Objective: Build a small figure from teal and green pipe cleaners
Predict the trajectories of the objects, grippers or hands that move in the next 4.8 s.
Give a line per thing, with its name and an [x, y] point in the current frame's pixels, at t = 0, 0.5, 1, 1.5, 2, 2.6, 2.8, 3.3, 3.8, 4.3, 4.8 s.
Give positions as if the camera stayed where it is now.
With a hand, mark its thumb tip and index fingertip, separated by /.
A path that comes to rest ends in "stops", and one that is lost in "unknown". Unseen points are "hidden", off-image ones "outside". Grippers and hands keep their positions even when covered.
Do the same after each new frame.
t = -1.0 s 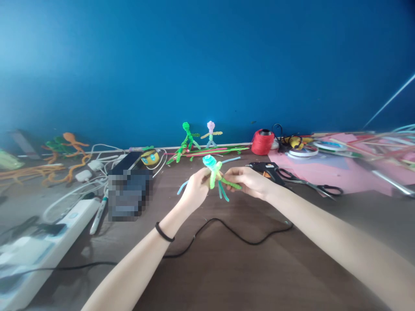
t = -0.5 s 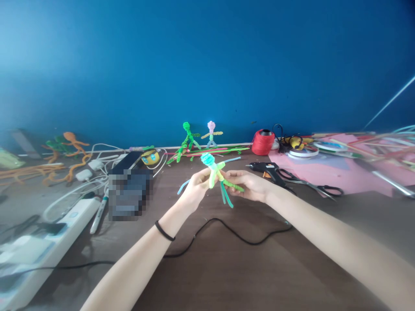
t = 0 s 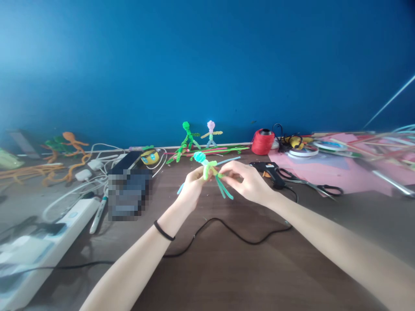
teal and lime green pipe cleaner figure: [213, 171] [213, 171] [215, 173] [216, 173] [214, 174] [213, 179] [213, 180] [216, 183] [217, 183] [216, 183] [215, 179]
left hand: [215, 171]/[218, 170] [216, 173]/[219, 168] [219, 175]/[221, 169] [219, 177]/[222, 172] [216, 173]/[217, 174] [214, 176]/[214, 178] [216, 177]/[214, 178] [221, 181]/[220, 179] [221, 182]/[220, 180] [218, 193]/[220, 179] [199, 183]/[203, 170]
right hand: [223, 178]/[221, 175] [223, 179]/[218, 177] [222, 180]/[220, 180] [224, 180]/[225, 182] [222, 180]/[224, 181] [222, 188]/[220, 185] [222, 189]/[219, 186] [219, 189]/[217, 190] [218, 186]/[213, 188] [220, 192]/[218, 190] [217, 188]/[216, 184]

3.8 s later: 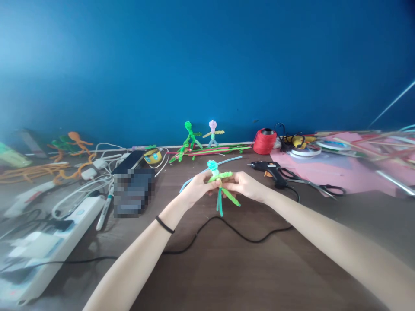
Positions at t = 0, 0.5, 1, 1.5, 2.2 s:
left hand: [223, 182]/[222, 180] [221, 193]/[222, 179] [202, 183]/[206, 170] [163, 176]/[155, 164] [164, 176]/[156, 164]

